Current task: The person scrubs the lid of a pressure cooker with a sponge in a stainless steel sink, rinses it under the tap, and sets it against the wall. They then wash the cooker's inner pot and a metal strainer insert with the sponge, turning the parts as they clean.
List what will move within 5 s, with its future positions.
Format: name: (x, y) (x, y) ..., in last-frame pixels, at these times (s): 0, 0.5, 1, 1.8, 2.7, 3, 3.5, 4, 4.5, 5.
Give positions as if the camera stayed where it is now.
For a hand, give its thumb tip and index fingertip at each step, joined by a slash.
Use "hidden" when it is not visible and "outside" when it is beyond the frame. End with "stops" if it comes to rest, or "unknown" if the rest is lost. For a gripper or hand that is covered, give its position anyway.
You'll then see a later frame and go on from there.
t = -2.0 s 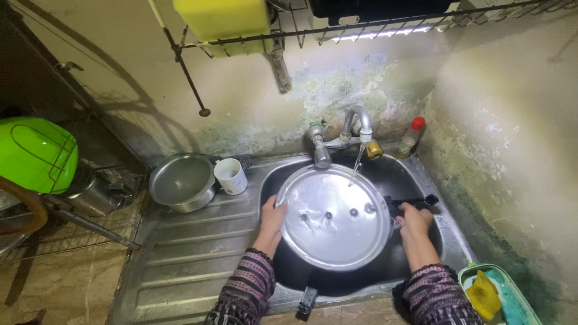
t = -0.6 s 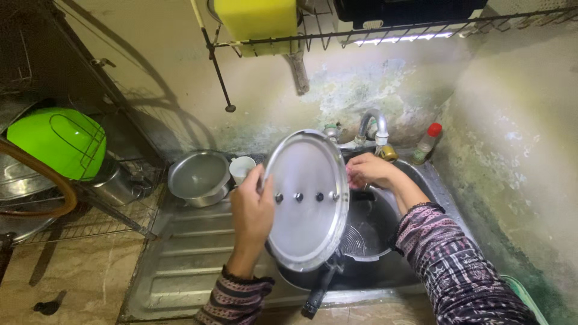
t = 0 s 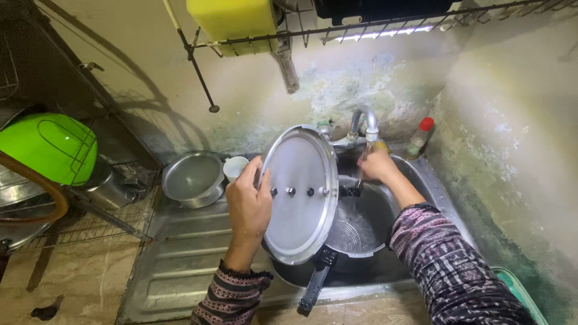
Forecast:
pressure cooker lid with black handle: (299, 194) (309, 192) (343, 209) (344, 195) (328, 192) (354, 200) (367, 211) (324, 218) (307, 207) (306, 207)
left hand: (267, 171)/(261, 159) (273, 187)/(282, 167) (286, 216)/(307, 210) (293, 200)/(288, 189) (279, 188)/(280, 183) (298, 196)/(302, 192) (310, 199)/(317, 199) (268, 200)/(276, 198) (261, 172)/(265, 175) (264, 157)/(266, 160)
right hand: (358, 163)/(353, 164) (366, 173)/(362, 187) (371, 187)/(358, 193) (392, 192)/(403, 179) (372, 194)/(368, 187) (405, 203)/(403, 195) (428, 207)/(426, 205) (383, 218)/(375, 226) (346, 208)/(352, 184) (347, 272)/(350, 196)

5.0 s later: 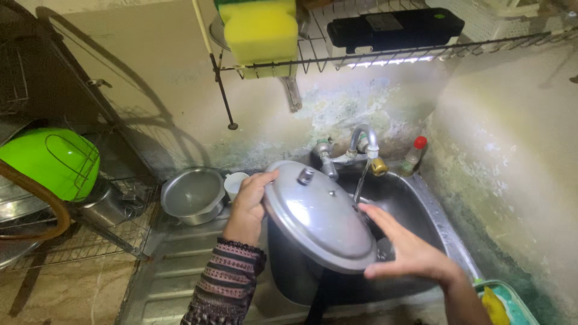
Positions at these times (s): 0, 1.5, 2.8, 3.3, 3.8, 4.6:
pressure cooker lid with black handle: (320, 217) (309, 197) (378, 228) (316, 198) (289, 183) (284, 166)
left hand: (276, 170)/(277, 172) (262, 217)/(264, 213) (325, 213)/(321, 198) (277, 191)/(269, 178) (252, 196)/(245, 191) (253, 181)/(244, 175)
right hand: (366, 277)/(364, 205) (358, 191)/(362, 182) (427, 249)/(432, 246) (351, 222)/(349, 214) (337, 177)/(340, 166) (327, 163)/(338, 168)

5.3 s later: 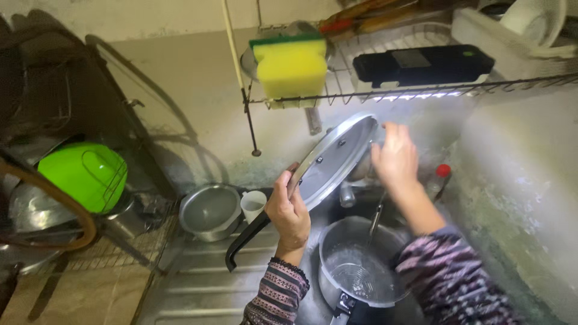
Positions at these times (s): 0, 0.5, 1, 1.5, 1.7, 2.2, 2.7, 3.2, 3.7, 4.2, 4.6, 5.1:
pressure cooker lid with black handle: (332, 162) (368, 134) (388, 135) (379, 140) stops
wire skimmer with metal handle: (367, 253) (367, 253) (367, 253) (367, 253) (367, 253) (363, 258) (362, 252) (357, 256) (361, 267) (415, 280) (404, 272) (350, 261)
small yellow scrubbing sponge: outside outside outside outside outside outside outside outside outside outside (468, 295) (365, 260)
left hand: (293, 182)/(291, 171) (328, 140)/(328, 131) (339, 138)/(335, 129) (334, 142)/(328, 135) (333, 144)/(325, 134) (358, 219)/(359, 213) (349, 250)/(346, 252) (365, 267)/(367, 252) (368, 278)/(363, 253) (423, 291)/(422, 273) (405, 284)/(406, 254) (364, 288)/(369, 254)
right hand: (374, 144)/(385, 127) (407, 124)/(409, 128) (430, 122)/(432, 131) (427, 127)/(434, 127) (427, 144)/(438, 133) (372, 240)/(375, 241) (357, 235)/(357, 241) (347, 260)/(349, 249) (393, 278)/(394, 272) outside (475, 299)/(481, 286) (370, 276)/(367, 263)

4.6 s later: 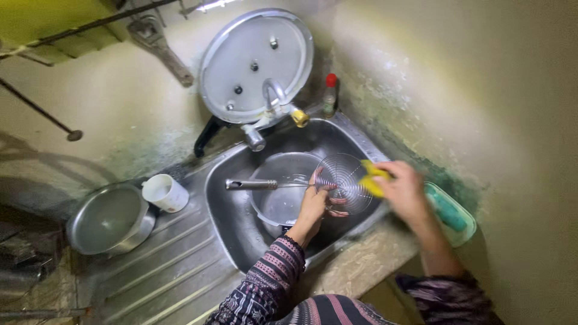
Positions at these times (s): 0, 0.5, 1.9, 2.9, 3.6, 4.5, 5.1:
wire skimmer with metal handle: (316, 184) (263, 199) (257, 198) (258, 202) (252, 204) (253, 205) (256, 200)
small yellow scrubbing sponge: (373, 178) (281, 190) (278, 177) (281, 175) (264, 194) (264, 194) (275, 172)
left hand: (326, 193)/(320, 167) (291, 215)/(287, 183) (291, 205)/(292, 184) (288, 214)/(278, 181) (285, 209)/(283, 185) (286, 210)/(286, 187) (288, 209)/(272, 177)
right hand: (378, 178)/(380, 166) (290, 202)/(283, 192) (284, 187)/(279, 170) (278, 182)/(279, 171) (270, 201)/(261, 189) (272, 200)/(258, 188) (284, 181)/(275, 167)

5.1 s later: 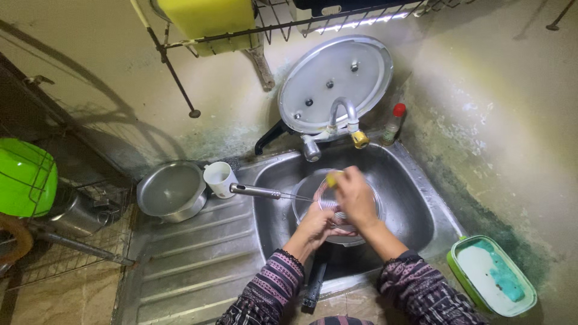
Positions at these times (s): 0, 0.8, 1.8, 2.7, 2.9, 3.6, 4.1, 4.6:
wire skimmer with metal handle: (312, 200) (308, 198) (309, 195) (299, 192) (302, 190) (309, 195) (308, 198) (301, 204)
small yellow scrubbing sponge: (333, 180) (350, 174) (338, 175) (344, 192) (330, 210) (325, 212) (340, 215) (346, 204)
left hand: (336, 218)/(326, 185) (335, 213)/(318, 179) (324, 216)/(321, 179) (309, 211)/(306, 175) (310, 197)/(301, 179) (307, 187)/(316, 176) (306, 192)/(315, 182) (301, 196)/(309, 186)
right hand: (340, 191)/(334, 174) (347, 180)/(351, 164) (343, 186)/(334, 175) (344, 196)/(342, 188) (331, 214)/(331, 206) (328, 217)/(323, 204) (347, 218)/(340, 210) (349, 214)/(341, 209)

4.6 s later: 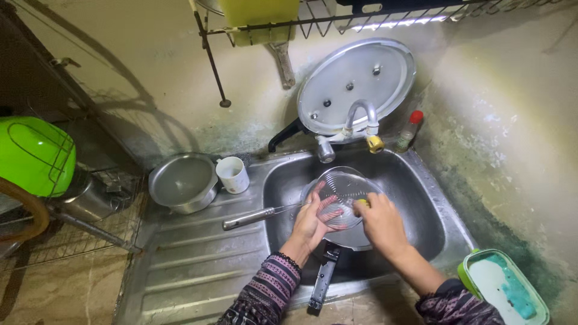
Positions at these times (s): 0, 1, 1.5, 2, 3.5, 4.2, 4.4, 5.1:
wire skimmer with metal handle: (314, 202) (313, 210) (317, 208) (314, 203) (327, 209) (317, 206) stops
small yellow scrubbing sponge: (361, 205) (348, 201) (349, 191) (332, 203) (349, 191) (355, 192) (331, 204) (335, 202)
left hand: (315, 194)/(323, 185) (328, 225)/(318, 195) (336, 227)/(331, 190) (335, 219)/(332, 179) (347, 225)/(343, 192) (332, 225)/(326, 192) (338, 223)/(341, 196) (340, 226)/(349, 201)
right hand: (364, 216)/(356, 210) (357, 210)/(350, 197) (353, 202)/(351, 186) (339, 213)/(335, 196) (352, 200)/(351, 184) (358, 201)/(357, 188) (336, 210)/(332, 195) (341, 208)/(331, 193)

